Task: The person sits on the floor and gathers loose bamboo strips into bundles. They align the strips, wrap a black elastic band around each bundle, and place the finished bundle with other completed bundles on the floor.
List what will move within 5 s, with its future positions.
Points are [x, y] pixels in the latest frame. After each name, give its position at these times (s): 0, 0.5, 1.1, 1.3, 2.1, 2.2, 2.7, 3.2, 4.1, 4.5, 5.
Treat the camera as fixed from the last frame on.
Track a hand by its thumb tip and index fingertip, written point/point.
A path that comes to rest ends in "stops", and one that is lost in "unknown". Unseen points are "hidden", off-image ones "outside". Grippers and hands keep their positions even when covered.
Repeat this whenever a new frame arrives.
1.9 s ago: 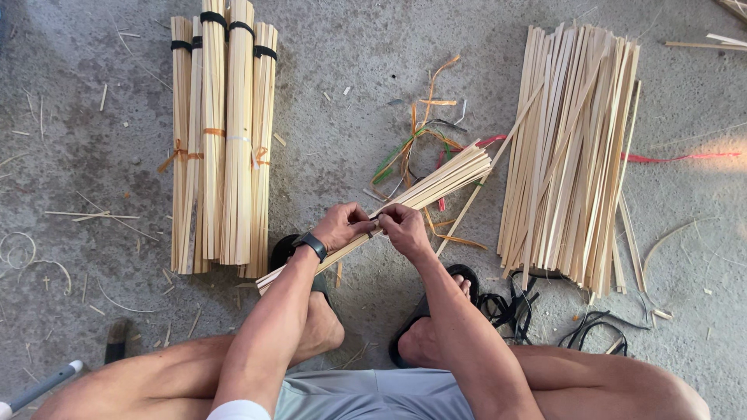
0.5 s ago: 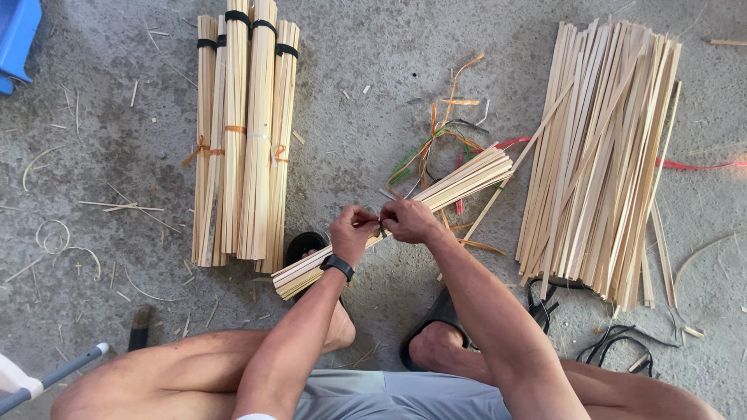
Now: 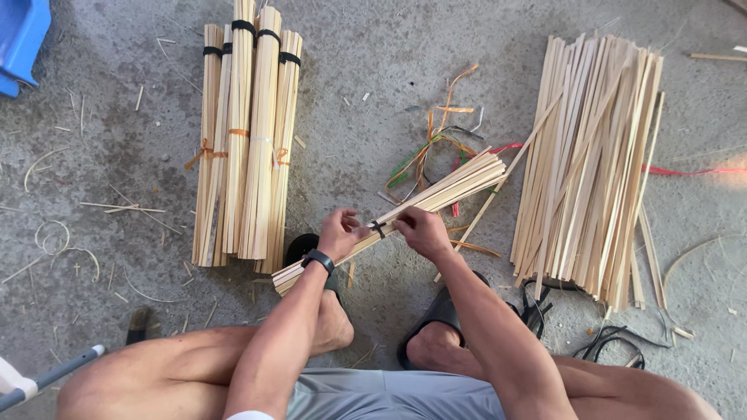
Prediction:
bamboo strip bundle tied with black cord: [385, 225] [442, 163] [369, 118] [367, 81] [351, 73] [351, 76] [444, 157] [316, 241] [318, 264] stops
black elastic band: hidden hidden hidden hidden hidden hidden hidden [535, 330] [434, 204] [411, 228] [402, 224]
left hand: [376, 231]/[356, 211] [379, 220]/[381, 194] [385, 164]/[372, 131] [397, 140]/[385, 102] [404, 105]/[385, 52] [411, 100]/[397, 64] [496, 166]/[481, 121] [399, 227]/[376, 205] [388, 227]/[380, 214] [390, 230]/[363, 177] [387, 224]/[385, 198]
right hand: [393, 220]/[399, 217] [513, 118]/[506, 100] [315, 110]/[324, 67] [316, 89]/[315, 39] [288, 73]/outside [282, 59]/outside [585, 123]/[562, 113] [521, 307]/[525, 312] [444, 217]/[435, 217] [414, 225]/[413, 240] [414, 247]/[411, 256]

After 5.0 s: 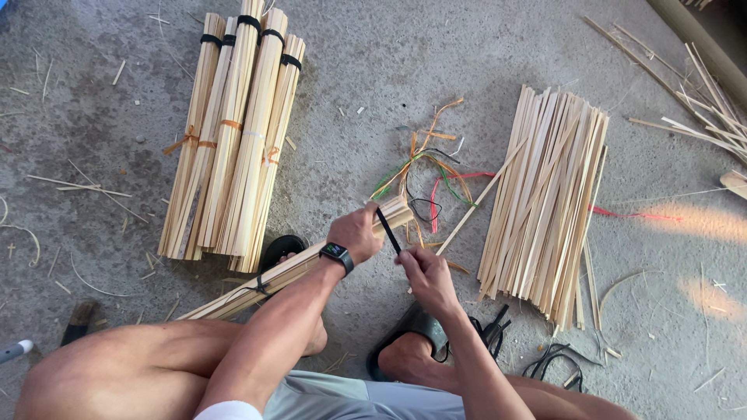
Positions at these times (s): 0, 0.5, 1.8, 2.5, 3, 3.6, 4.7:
bamboo strip bundle tied with black cord: [299, 266] [293, 292] [282, 258] [289, 255] [294, 276] [301, 286] [278, 253]
black elastic band: [390, 233] [392, 249] [380, 226] [387, 228] [388, 229] [398, 245] [376, 220]
left hand: [374, 233]/[373, 208] [386, 271]/[386, 251] [368, 220]/[362, 202] [378, 219]/[369, 205] [393, 247]/[381, 242] [406, 271]/[393, 252] [375, 215]/[376, 190]
right hand: [403, 255]/[397, 264] [396, 218]/[395, 224] [415, 265]/[405, 280] [420, 279]/[416, 290] [404, 260]/[403, 259] [406, 224]/[413, 227] [430, 271]/[430, 283]

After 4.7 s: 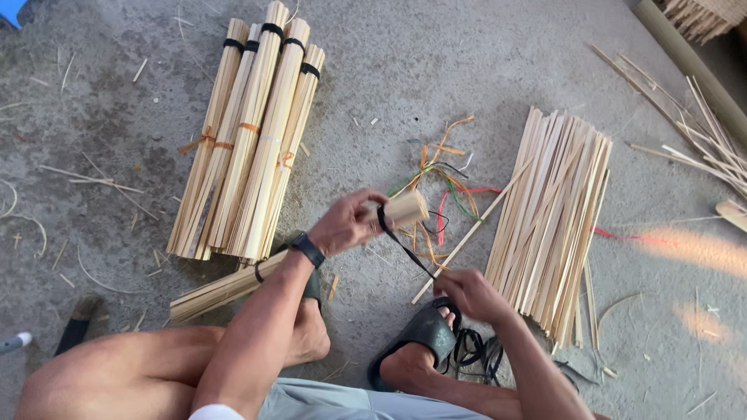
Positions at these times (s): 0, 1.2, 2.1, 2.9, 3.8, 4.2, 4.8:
bamboo strip bundle tied with black cord: [294, 259] [326, 280] [325, 276] [418, 152] [374, 162] [376, 162] [367, 93]
black elastic band: [390, 231] [414, 251] [407, 248] [471, 96] [389, 165] [393, 164] hidden
left hand: [392, 226]/[393, 202] [422, 266]/[426, 238] [419, 250]/[415, 236] [402, 217]/[399, 195] [371, 187]/[368, 175] [370, 188]/[365, 173] [380, 157]/[370, 137]
right hand: [440, 283]/[439, 295] [422, 272]/[432, 279] [403, 276]/[406, 273] [459, 126]/[437, 100] [346, 132]/[353, 125] [350, 143]/[360, 131] [388, 179]/[397, 172]

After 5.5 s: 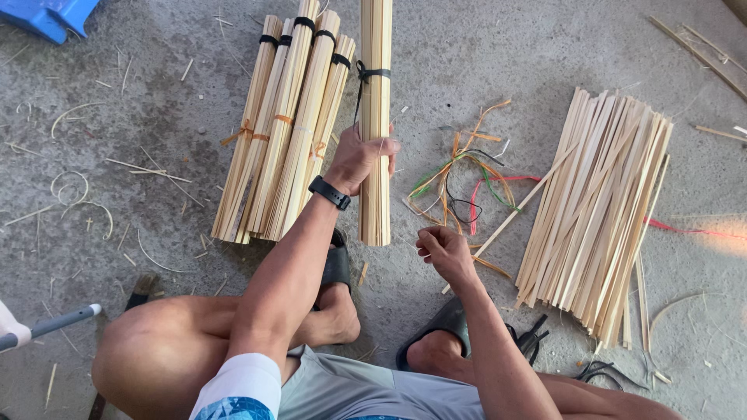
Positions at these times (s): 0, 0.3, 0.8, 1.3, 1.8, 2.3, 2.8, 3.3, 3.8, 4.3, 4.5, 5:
bamboo strip bundle tied with black cord: [376, 79] [353, 72] [263, 113] [258, 126] [259, 136] stops
black elastic band: hidden hidden outside [277, 25] [278, 33] stops
untied bunch of bamboo strips: hidden hidden hidden hidden [586, 208] [586, 208] [586, 210] [595, 216] [596, 217] [622, 229] [591, 214] [470, 208]
single long bamboo strip: [511, 217] [511, 217] [511, 217] [511, 217] [511, 217] [535, 226] hidden hidden hidden hidden hidden hidden
left hand: [397, 144]/[392, 133] [374, 139]/[366, 126] [287, 154]/[255, 146] [285, 168]/[245, 155] [334, 157]/[317, 131] [391, 204]/[389, 181] [434, 247]/[441, 230] [440, 276]/[448, 263] [433, 267]/[438, 255] [510, 270]/[504, 244] [566, 252]/[529, 198] [491, 231]/[488, 222]
right hand: [422, 233]/[419, 235] [415, 239]/[414, 241] [410, 258]/[412, 257] [414, 270]/[416, 270] [515, 233]/[525, 238] [525, 238]/[527, 243] [527, 250]/[590, 253] [534, 257]/[577, 260] [559, 265]/[566, 267] [603, 286]/[607, 277] [568, 288]/[584, 281] [507, 254]/[534, 247]

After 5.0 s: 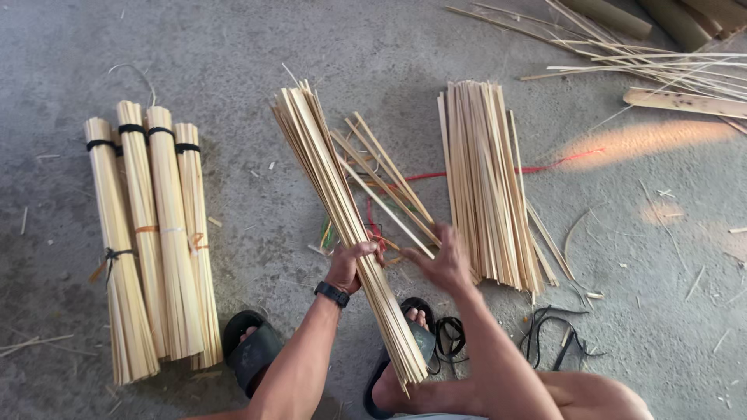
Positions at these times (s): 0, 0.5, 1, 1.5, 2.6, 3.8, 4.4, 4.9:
untied bunch of bamboo strips: [348, 231] [282, 235] [270, 237] [278, 212] [244, 220] [220, 220] [348, 228] [373, 231]
small fan of bamboo strips: [391, 187] [392, 193] [433, 169] hidden hidden hidden hidden hidden
left hand: [373, 244]/[372, 234] [301, 239]/[301, 228] [294, 242]/[292, 232] [315, 245]/[310, 231] [270, 241]/[260, 218] [270, 230]/[263, 224] [364, 278]/[363, 252] [363, 316]/[361, 303]
right hand: [402, 255]/[429, 235] [428, 254]/[441, 244] [464, 241]/[467, 235] [322, 224]/[324, 165] [244, 242]/[237, 219] [461, 163]/[474, 166] [322, 221]/[325, 211] [354, 209]/[355, 203]

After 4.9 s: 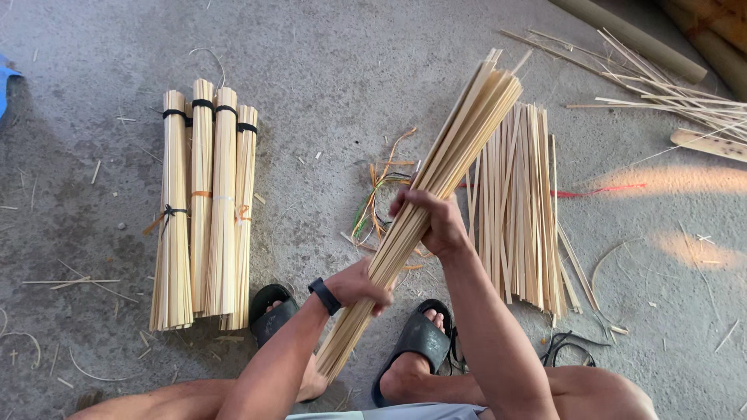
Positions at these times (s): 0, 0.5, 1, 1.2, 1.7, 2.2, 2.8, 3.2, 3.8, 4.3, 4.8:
untied bunch of bamboo strips: [413, 222] [410, 192] [320, 166] [317, 167] [326, 175] [328, 176] [324, 170] [320, 172] [367, 149] [384, 161] [320, 164]
left hand: [390, 303]/[390, 291] [394, 255]/[389, 240] [340, 199]/[332, 178] [331, 189]/[323, 165] [337, 185]/[323, 179] [342, 187]/[326, 183] [337, 184]/[326, 181] [332, 182]/[326, 178] [358, 233]/[351, 207] [383, 254]/[377, 232] [344, 222]/[338, 227]
right hand: [404, 195]/[404, 191] [381, 187]/[392, 182] [276, 170]/[277, 156] [283, 176]/[284, 160] [279, 161]/[314, 76] [284, 136]/[263, 53] [278, 89]/[267, 59] outside [323, 175]/[330, 161] [343, 175]/[345, 163] [440, 197]/[440, 202]

